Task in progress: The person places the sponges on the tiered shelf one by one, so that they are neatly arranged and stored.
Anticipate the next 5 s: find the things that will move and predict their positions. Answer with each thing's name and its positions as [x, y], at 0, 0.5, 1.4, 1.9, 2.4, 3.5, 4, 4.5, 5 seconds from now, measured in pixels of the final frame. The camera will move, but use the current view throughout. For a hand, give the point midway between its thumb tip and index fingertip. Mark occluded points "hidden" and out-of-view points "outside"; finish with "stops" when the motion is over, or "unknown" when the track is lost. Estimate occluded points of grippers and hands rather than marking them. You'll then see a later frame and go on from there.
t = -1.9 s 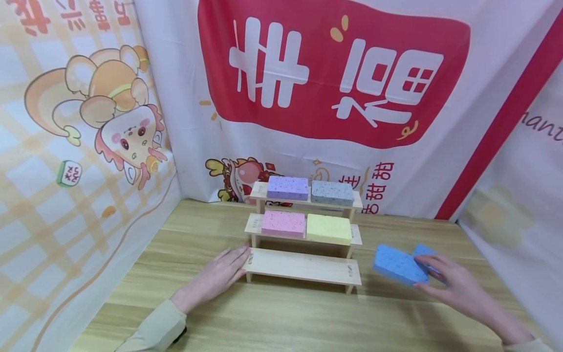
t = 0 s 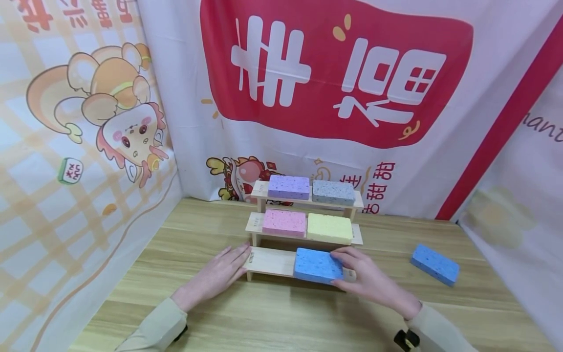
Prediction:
blue sponge: [318, 266] [300, 263] [282, 259] stops
right hand: [326, 266] [306, 263] [288, 259] [286, 259] [286, 259] [326, 261] [366, 249] [404, 244] [424, 249]

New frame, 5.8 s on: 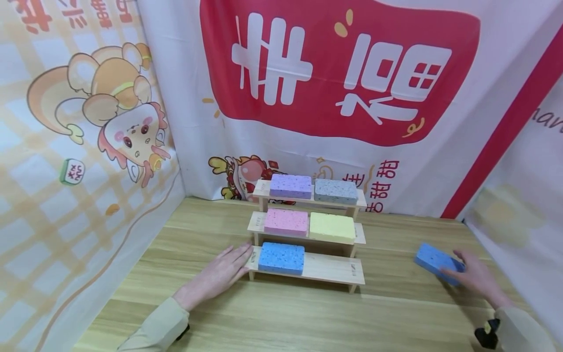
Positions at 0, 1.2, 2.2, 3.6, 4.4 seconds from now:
blue sponge: [439, 264] [436, 264] [422, 265] [384, 272] [359, 271]
right hand: [442, 258] [439, 262] [422, 265] [384, 270] [359, 268]

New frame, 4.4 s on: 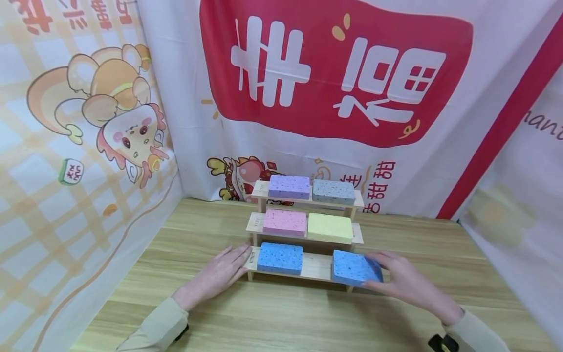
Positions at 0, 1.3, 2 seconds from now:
blue sponge: [357, 269] [329, 266] hidden
right hand: [357, 267] [329, 266] unknown

